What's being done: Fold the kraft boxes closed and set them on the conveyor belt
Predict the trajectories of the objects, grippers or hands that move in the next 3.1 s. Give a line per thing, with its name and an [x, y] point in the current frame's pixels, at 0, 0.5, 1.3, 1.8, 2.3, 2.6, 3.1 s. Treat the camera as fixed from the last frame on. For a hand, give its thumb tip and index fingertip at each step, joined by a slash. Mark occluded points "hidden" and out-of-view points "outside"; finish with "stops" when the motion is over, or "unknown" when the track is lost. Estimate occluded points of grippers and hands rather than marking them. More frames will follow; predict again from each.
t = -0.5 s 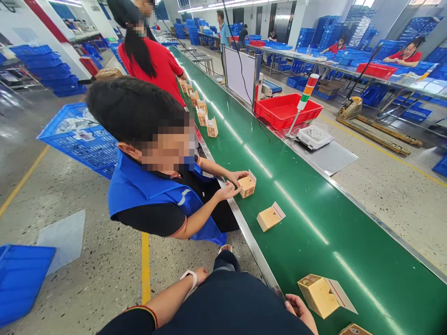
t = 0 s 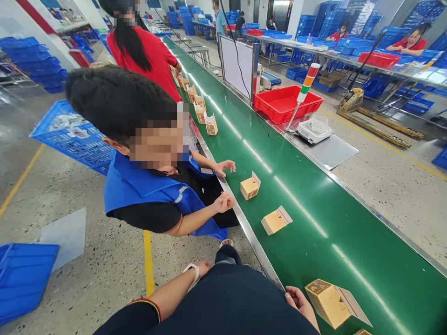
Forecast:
small kraft box with open flap: [276, 221] [276, 221] [295, 253] [303, 266] [315, 277] [328, 306] [328, 306]

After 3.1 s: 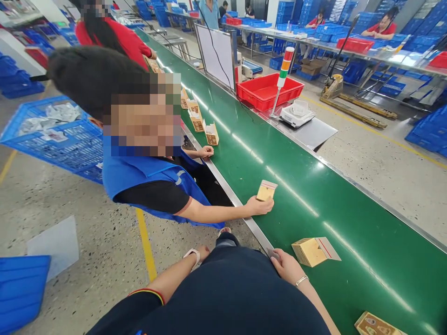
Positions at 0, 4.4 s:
left hand: [260, 199]/[270, 201] [241, 172]/[242, 172]
right hand: [272, 259]/[270, 252] [275, 239]/[273, 242]

